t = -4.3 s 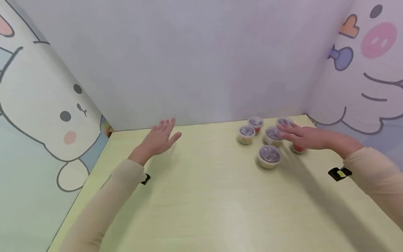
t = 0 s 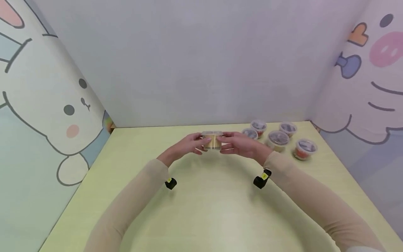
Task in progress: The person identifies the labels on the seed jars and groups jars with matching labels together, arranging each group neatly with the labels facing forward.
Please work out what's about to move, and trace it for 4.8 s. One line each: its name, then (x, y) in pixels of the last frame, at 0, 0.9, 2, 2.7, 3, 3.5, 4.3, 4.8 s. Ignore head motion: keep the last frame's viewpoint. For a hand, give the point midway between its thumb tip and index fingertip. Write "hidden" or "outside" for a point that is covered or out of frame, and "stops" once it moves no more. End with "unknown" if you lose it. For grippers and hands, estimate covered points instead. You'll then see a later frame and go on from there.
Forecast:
wide seed jar with tan label: (212, 141) (215, 140) (215, 138) (214, 138) (214, 138) (214, 138) (189, 128) (180, 128)
left hand: (209, 140) (212, 140) (209, 135) (208, 133) (209, 134) (208, 134) (184, 121) (173, 120)
right hand: (218, 137) (222, 134) (221, 134) (219, 133) (220, 133) (219, 133) (196, 121) (186, 122)

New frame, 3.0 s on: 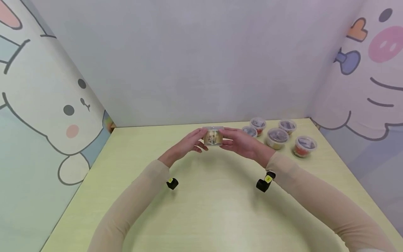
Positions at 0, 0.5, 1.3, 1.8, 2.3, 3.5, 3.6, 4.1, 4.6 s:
wide seed jar with tan label: (213, 137) (213, 137) (188, 127) (179, 127) (175, 131) stops
left hand: (208, 132) (207, 132) (183, 120) (172, 119) (167, 123) (168, 122) (170, 119) (202, 118) (237, 128)
right hand: (219, 131) (218, 131) (195, 120) (185, 121) (181, 126) (184, 127) (187, 127) (231, 122) (258, 130)

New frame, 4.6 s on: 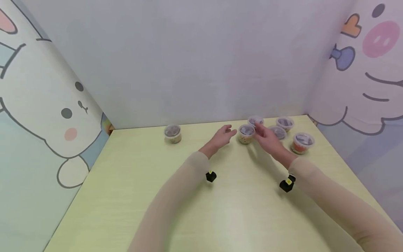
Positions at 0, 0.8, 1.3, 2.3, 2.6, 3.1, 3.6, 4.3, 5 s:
small seed jar with orange label: (246, 134) (246, 134) (246, 134) (242, 136) (236, 136) (225, 134) (209, 133) (207, 132) (206, 135)
left hand: (235, 127) (241, 129) (242, 130) (237, 128) (232, 127) (218, 127) (204, 125) (200, 125) (197, 123)
right hand: (255, 128) (258, 130) (257, 131) (251, 134) (246, 130) (232, 128) (216, 129) (213, 129) (212, 128)

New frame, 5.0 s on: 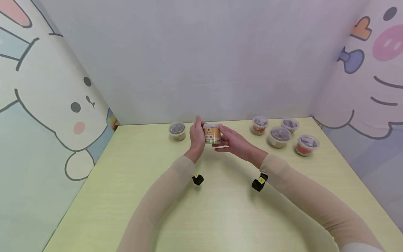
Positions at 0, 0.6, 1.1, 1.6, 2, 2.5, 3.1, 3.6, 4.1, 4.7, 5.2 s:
small seed jar with orange label: (212, 133) (211, 134) (209, 134) (208, 134) (207, 130) (203, 121) (199, 123) (196, 128) (194, 130) stops
left hand: (203, 121) (203, 121) (203, 120) (202, 124) (201, 119) (197, 112) (192, 117) (192, 125) (190, 127) stops
right hand: (217, 127) (215, 128) (214, 127) (212, 127) (211, 123) (206, 114) (203, 116) (201, 123) (199, 126) (197, 130) (198, 131)

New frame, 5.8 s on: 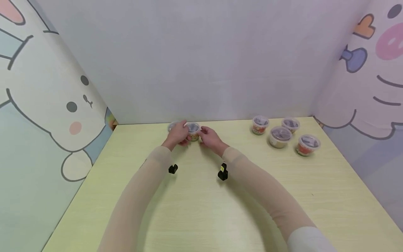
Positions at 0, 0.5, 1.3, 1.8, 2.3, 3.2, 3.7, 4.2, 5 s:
small seed jar with red label: (260, 125) (260, 125) (260, 125) (258, 125) (251, 127) (248, 130) (244, 131) (237, 126) (224, 136)
left hand: (187, 122) (201, 121) (244, 126) (251, 126) (248, 123) (245, 125) (242, 129) (234, 120) (218, 128)
right hand: (200, 129) (225, 115) (262, 112) (260, 114) (256, 120) (253, 124) (250, 126) (244, 118) (231, 129)

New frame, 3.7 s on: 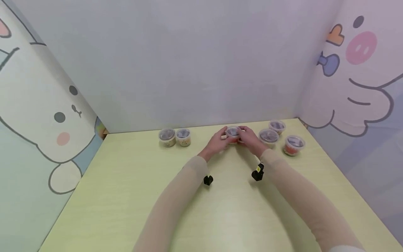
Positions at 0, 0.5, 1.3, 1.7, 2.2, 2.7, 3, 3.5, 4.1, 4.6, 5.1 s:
small seed jar with red label: (232, 134) (225, 129) (212, 139) (211, 139) (210, 141) (209, 144) (209, 142) (208, 141) (208, 141) (206, 142) (190, 144)
left hand: (231, 132) (222, 123) (207, 132) (205, 133) (205, 134) (207, 138) (204, 136) (203, 137) (201, 136) (199, 137) (184, 139)
right hand: (239, 129) (232, 121) (219, 132) (218, 134) (217, 134) (213, 137) stops

